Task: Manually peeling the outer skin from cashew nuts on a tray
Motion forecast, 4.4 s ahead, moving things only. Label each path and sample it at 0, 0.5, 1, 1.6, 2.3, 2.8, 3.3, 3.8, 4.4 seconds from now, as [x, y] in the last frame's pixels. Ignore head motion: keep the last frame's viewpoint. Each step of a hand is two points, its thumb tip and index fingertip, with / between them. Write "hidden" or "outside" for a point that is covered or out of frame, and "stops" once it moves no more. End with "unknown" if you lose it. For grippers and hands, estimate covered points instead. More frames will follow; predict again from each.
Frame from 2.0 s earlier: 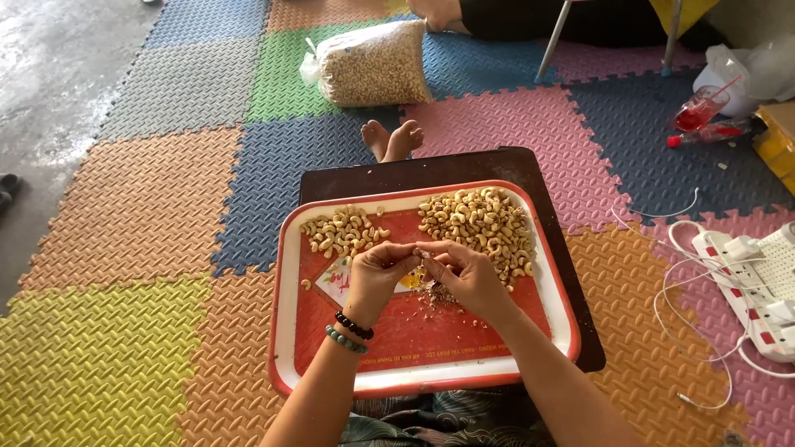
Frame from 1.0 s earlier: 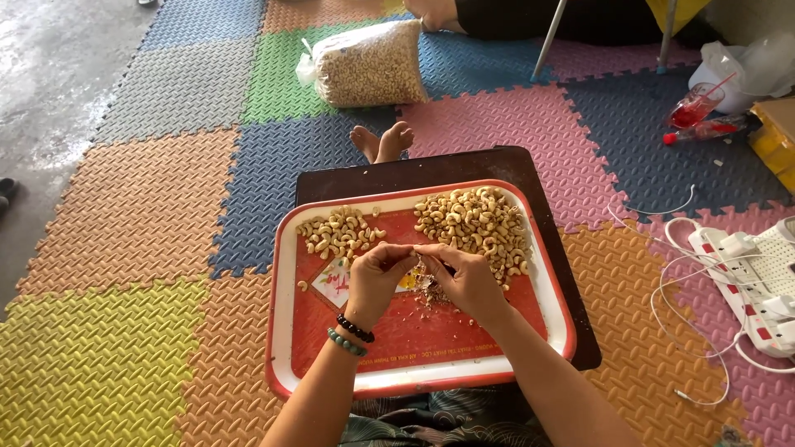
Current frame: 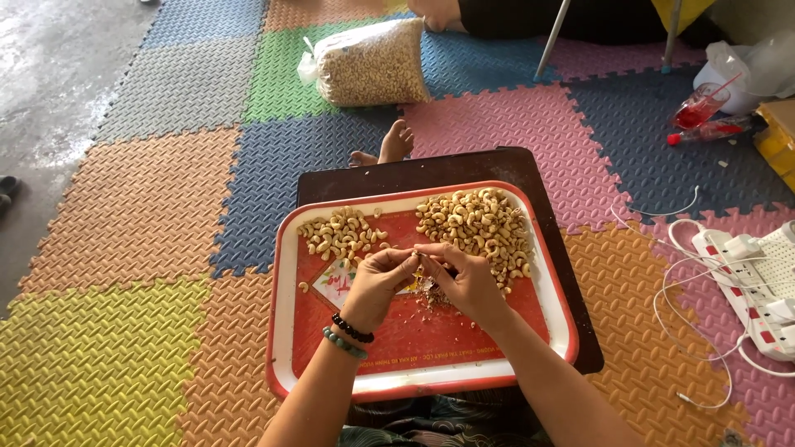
small black-handled peeling knife: [448, 269] [447, 269] [447, 265] [492, 238] [467, 238] [509, 291] [472, 243] [461, 247] [446, 268]
cashew nut: hidden hidden hidden hidden hidden hidden hidden [443, 245] [423, 255]
left hand: [416, 258]/[415, 254] [414, 259]/[415, 251] [419, 259]/[411, 251] [374, 242]/[366, 223] [375, 225]/[415, 226] [333, 233]/[380, 214] [339, 231]/[395, 223] [378, 239]/[382, 214] [361, 232]/[398, 218]
right hand: [419, 260]/[412, 244] [422, 263]/[414, 249] [423, 260]/[414, 244] [468, 230]/[478, 198] [438, 244]/[447, 204] [439, 255]/[424, 237] [459, 245]/[461, 215] [447, 248]/[447, 213] [425, 263]/[420, 239]

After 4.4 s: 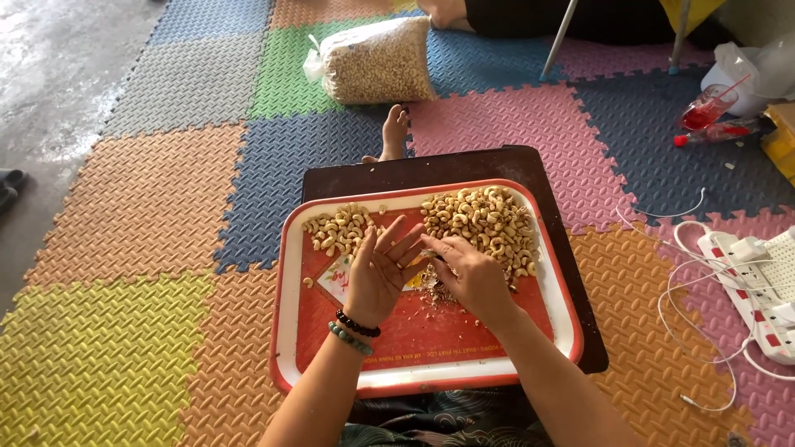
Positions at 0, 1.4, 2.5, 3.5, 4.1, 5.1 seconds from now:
small black-handled peeling knife: [450, 267] [452, 266] [460, 258] [459, 247] [455, 263] [458, 266]
cashew nut: [427, 253] [422, 249] [417, 248] [385, 230] hidden hidden
cashew nut: hidden hidden hidden [440, 241] [420, 245] [423, 245]
left hand: [365, 230]/[402, 216] [423, 256]/[420, 231] [406, 243]/[413, 241] [385, 231]/[408, 230] [410, 246]/[417, 240] [419, 255]/[417, 237]
right hand: [429, 261]/[424, 237] [426, 259]/[423, 241] [437, 245]/[431, 233] [443, 248]/[444, 212] [430, 257]/[420, 236] [433, 259]/[425, 237]

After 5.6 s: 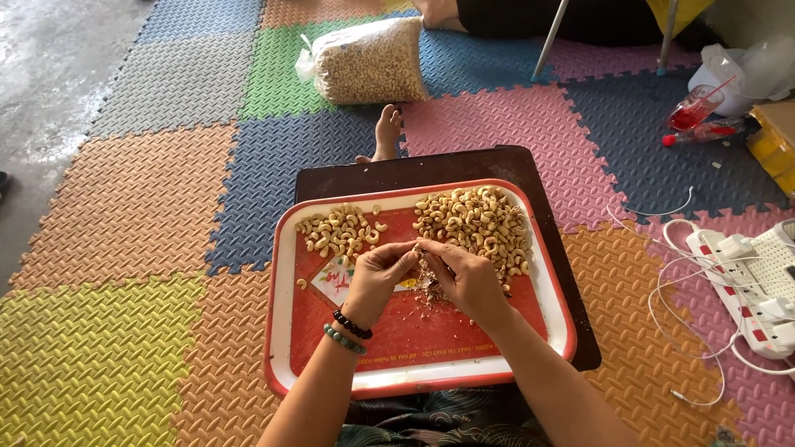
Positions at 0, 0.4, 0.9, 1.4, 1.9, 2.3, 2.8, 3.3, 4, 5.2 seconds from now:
small black-handled peeling knife: [448, 269] [449, 268] [447, 269] [449, 265] [450, 266] [460, 260] [529, 282] [461, 251] [445, 264] [449, 265]
cashew nut: hidden hidden hidden hidden hidden hidden hidden [430, 249] [411, 243] [415, 248]
left hand: [413, 253]/[414, 243] [415, 256]/[413, 242] [413, 255]/[413, 241] [415, 252]/[416, 241] [415, 252]/[415, 242] [418, 256]/[414, 241] [410, 251]/[404, 238] [413, 254]/[417, 242] [403, 242]/[406, 229] [407, 245]/[409, 238]
right hand: [425, 259]/[416, 244] [423, 258]/[417, 241] [421, 262]/[415, 242] [426, 257]/[418, 240] [425, 253]/[416, 238] [439, 248]/[429, 232] [456, 253]/[454, 217] [433, 251]/[445, 210] [419, 255]/[412, 239] [422, 255]/[412, 244]

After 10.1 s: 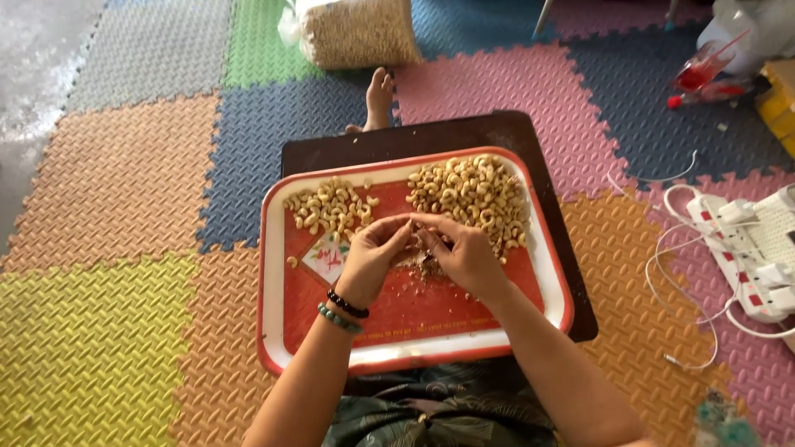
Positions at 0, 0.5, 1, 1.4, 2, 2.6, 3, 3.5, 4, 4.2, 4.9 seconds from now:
small black-handled peeling knife: [443, 241] [442, 242] [441, 242] [442, 243] [442, 242] [468, 270] [486, 238] [436, 240] [443, 234] stops
cashew nut: [412, 223] [413, 224] [412, 224] [412, 225] [410, 225] [409, 220] [382, 214] [378, 213] [402, 224] [402, 225] [413, 226]
left hand: [410, 229]/[411, 218] [407, 230]/[410, 223] [411, 229]/[410, 219] [415, 233]/[412, 219] [411, 230]/[407, 214] [411, 229]/[403, 212] [372, 213]/[389, 209] [368, 215]/[385, 210] [389, 219]/[398, 216] [391, 220]/[398, 214] [404, 226]/[406, 219]
right hand: [420, 233]/[409, 219] [418, 231]/[411, 223] [420, 230]/[412, 223] [421, 230]/[412, 220] [416, 235]/[408, 219] [457, 197]/[440, 186] [497, 181]/[473, 175] [419, 240]/[409, 207] [421, 223]/[411, 203] [411, 233]/[412, 214] [416, 224]/[418, 198]

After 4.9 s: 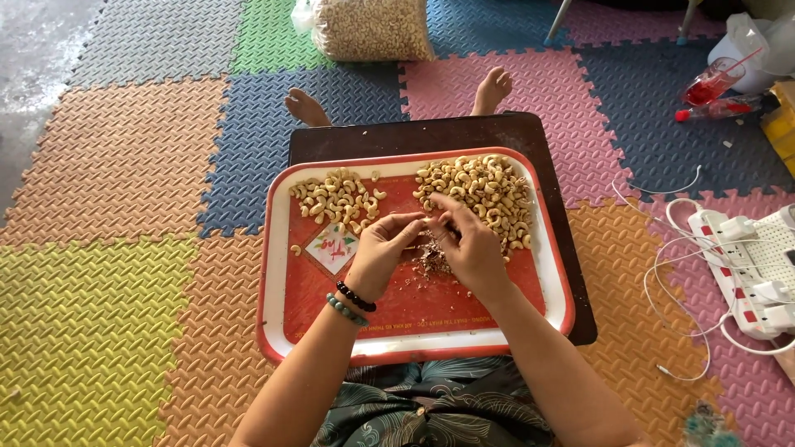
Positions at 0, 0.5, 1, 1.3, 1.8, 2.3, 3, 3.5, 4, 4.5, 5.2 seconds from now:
small black-handled peeling knife: [451, 230] [448, 237] [455, 226] [452, 235] [448, 243] [448, 242] [453, 235] [447, 240] [443, 241] [447, 237] [550, 256]
cashew nut: [425, 222] [414, 215] [400, 211] [414, 216] [413, 219] [415, 217] [418, 218] [414, 220] [413, 225] [413, 223] [361, 202]
left hand: [416, 221]/[418, 215] [406, 214]/[409, 212] [389, 206]/[406, 211] [401, 213]/[407, 210] [403, 217]/[409, 208] [405, 217]/[410, 210] [404, 216]/[410, 210] [403, 215]/[410, 209] [402, 217]/[411, 213] [402, 215]/[412, 215] [349, 194]/[354, 196]
right hand: [429, 220]/[432, 194] [421, 229]/[415, 208] [442, 218]/[432, 196] [427, 223]/[417, 210] [423, 232]/[413, 221] [422, 232]/[415, 224] [430, 222]/[422, 215] [423, 231]/[414, 220] [424, 233]/[415, 225] [426, 226]/[419, 217] [480, 206]/[489, 173]

